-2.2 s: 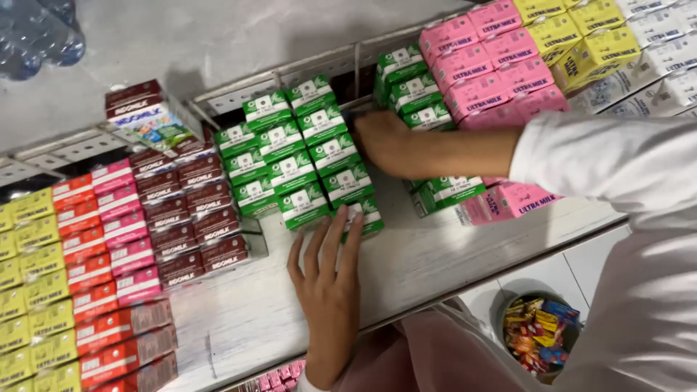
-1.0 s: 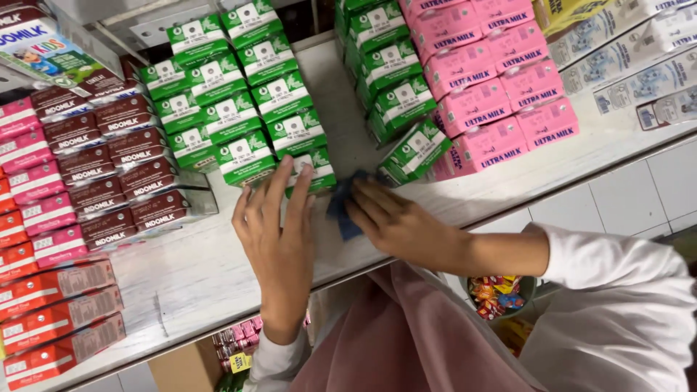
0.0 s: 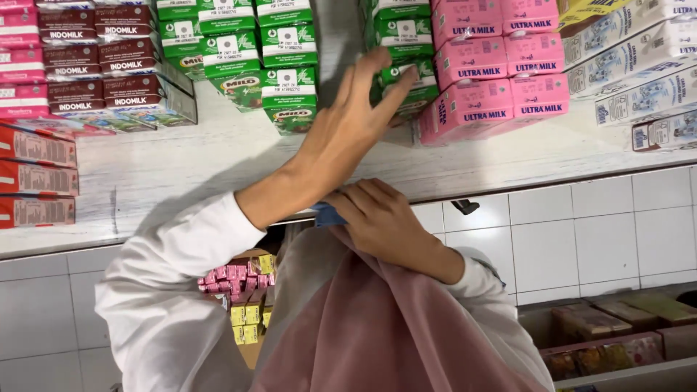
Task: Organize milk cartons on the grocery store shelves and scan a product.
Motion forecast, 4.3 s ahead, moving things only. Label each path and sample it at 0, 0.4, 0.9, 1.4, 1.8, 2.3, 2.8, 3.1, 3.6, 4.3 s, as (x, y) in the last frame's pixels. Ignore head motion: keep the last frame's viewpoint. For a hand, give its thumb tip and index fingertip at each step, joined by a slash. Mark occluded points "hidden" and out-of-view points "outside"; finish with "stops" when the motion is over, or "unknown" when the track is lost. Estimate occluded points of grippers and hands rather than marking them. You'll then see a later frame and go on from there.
blue cleaning cloth: (327, 215) (494, 223) (574, 147) (383, 9) stops
green Milo carton: (408, 85) (415, 76) (420, 78) (350, 52) stops
left hand: (386, 116)/(412, 68) (412, 128)/(354, 36) (425, 124)/(365, 25) (271, 123)/(248, 38) (210, 75)/outside (210, 81)/outside (216, 78)/outside (218, 75)/outside (215, 77)/outside (222, 83)/outside
right hand: (334, 226)/(328, 193) (474, 229)/(493, 216) (560, 148)/(581, 120) (558, 71)/(560, 13) outside outside outside outside outside outside

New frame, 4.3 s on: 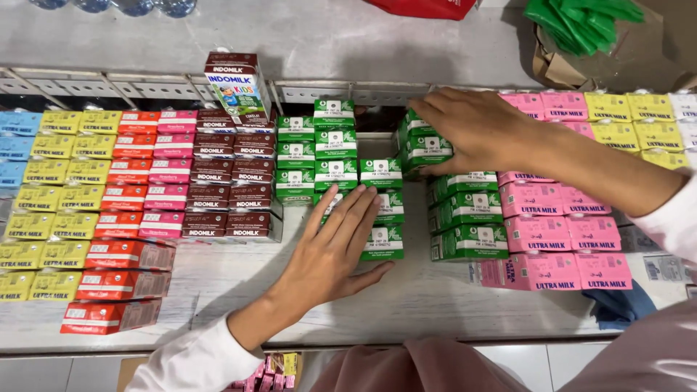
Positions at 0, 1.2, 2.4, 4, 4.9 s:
pair of green Milo cartons: (382, 187) (382, 187) (393, 202) (427, 186) (432, 193)
green Milo carton: (381, 242) (381, 242) (395, 280) (379, 263) (414, 292)
left hand: (389, 263)/(372, 199) (390, 271)/(375, 208) (387, 275)/(394, 271) (376, 278)/(383, 235) (397, 301)/(410, 263)
right hand: (424, 175)/(416, 101) (425, 180)/(409, 145) (394, 240)/(384, 167) (450, 229)/(423, 202) outside/(655, 379)

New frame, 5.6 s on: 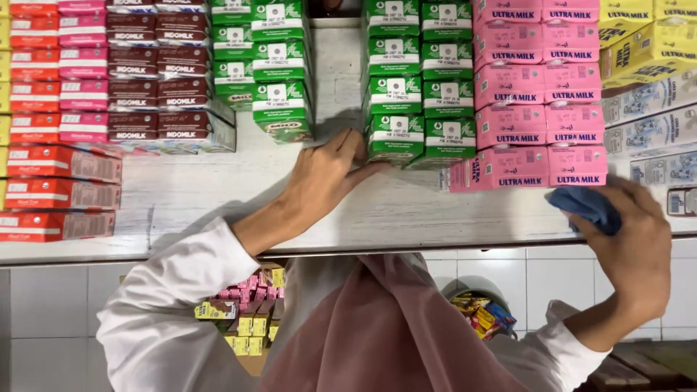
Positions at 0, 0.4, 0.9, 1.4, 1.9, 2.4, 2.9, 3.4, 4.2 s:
blue cleaning cloth: (585, 207) (409, 99) (253, 3) (258, 10) (262, 16) (265, 22) (273, 56) (247, 128) (561, 236)
green Milo carton: (394, 136) (387, 115) stops
left hand: (383, 166)/(356, 154) (333, 158)/(301, 135) (272, 115)/(247, 41) (265, 97)/(241, 32) (270, 104)/(248, 35) (269, 105)/(245, 35) (271, 104)/(247, 34) (274, 107)/(249, 38) (379, 157)/(338, 79)

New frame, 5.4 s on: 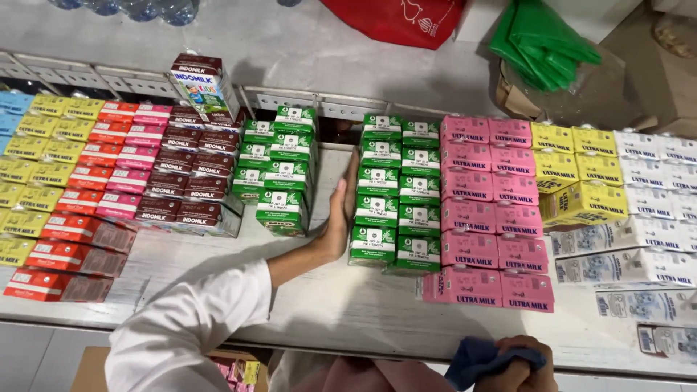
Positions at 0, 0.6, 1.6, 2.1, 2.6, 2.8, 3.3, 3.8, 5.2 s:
blue cleaning cloth: (479, 359) (479, 370) (523, 331) stops
pair of green Milo cartons: (294, 131) (294, 131) (294, 131) (294, 131) (287, 127) (288, 129) (282, 129) (382, 181) (386, 299)
pair of green Milo cartons: (284, 191) (284, 191) (284, 191) (284, 191) (284, 191) (282, 194) (280, 218) (283, 221) (320, 293)
left hand: (339, 178)/(355, 148) (344, 185)/(361, 177) (257, 229)/(229, 165) (264, 221)/(245, 166) (258, 216)/(243, 160) (258, 225)/(244, 165) (243, 234)/(243, 168) (272, 245)/(257, 162) (334, 343)/(311, 261)

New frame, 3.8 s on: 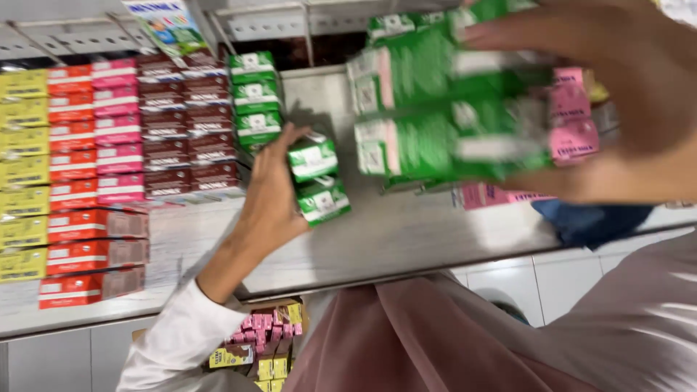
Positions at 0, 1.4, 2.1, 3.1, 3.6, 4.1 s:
blue cleaning cloth: (594, 221) (594, 221) (594, 221) (594, 221) (594, 221) (598, 206)
pair of green Milo cartons: (452, 109) (464, 224) (447, 234) (460, 249) (446, 220) (446, 220)
pair of green Milo cartons: (318, 180) (395, 238) (395, 258) (401, 251) (392, 228) (392, 228)
left hand: (328, 209)/(287, 125) (438, 284)/(395, 217) (405, 297)/(372, 249) (401, 291)/(373, 245) (436, 306)/(383, 264) (449, 280)/(432, 259)
right hand: (497, 178)/(485, 41) (480, 267)/(496, 242) (458, 277)/(464, 259) (450, 284)/(477, 256) (614, 237)/(666, 232) (602, 216)/(653, 218)

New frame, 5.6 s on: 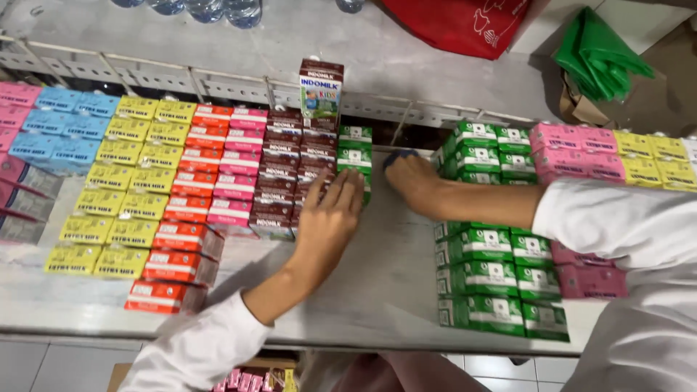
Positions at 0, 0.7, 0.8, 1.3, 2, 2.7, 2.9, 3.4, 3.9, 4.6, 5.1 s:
blue cleaning cloth: (396, 159) (376, 191) (368, 220) (376, 149) (369, 295) (397, 227) (369, 270) (410, 196) (392, 297) (351, 347) (228, 370)
left hand: (345, 209)/(356, 175) (342, 212)/(352, 178) (342, 214)/(352, 178) (341, 215)/(354, 183) (345, 214)/(356, 179) (352, 209)/(362, 178) (357, 209)/(367, 177) (360, 211)/(372, 183) (366, 209)/(372, 199) (346, 380)/(354, 330) (222, 382)/(219, 353)
right hand: (409, 184)/(398, 180) (418, 224)/(375, 210) (424, 246)/(374, 240) (409, 190)/(380, 172) (418, 318)/(368, 317) (447, 299)/(405, 255) (423, 309)/(392, 285) (437, 244)/(408, 198) (428, 353)/(376, 315) (384, 356)/(370, 334) (279, 377)/(252, 341)

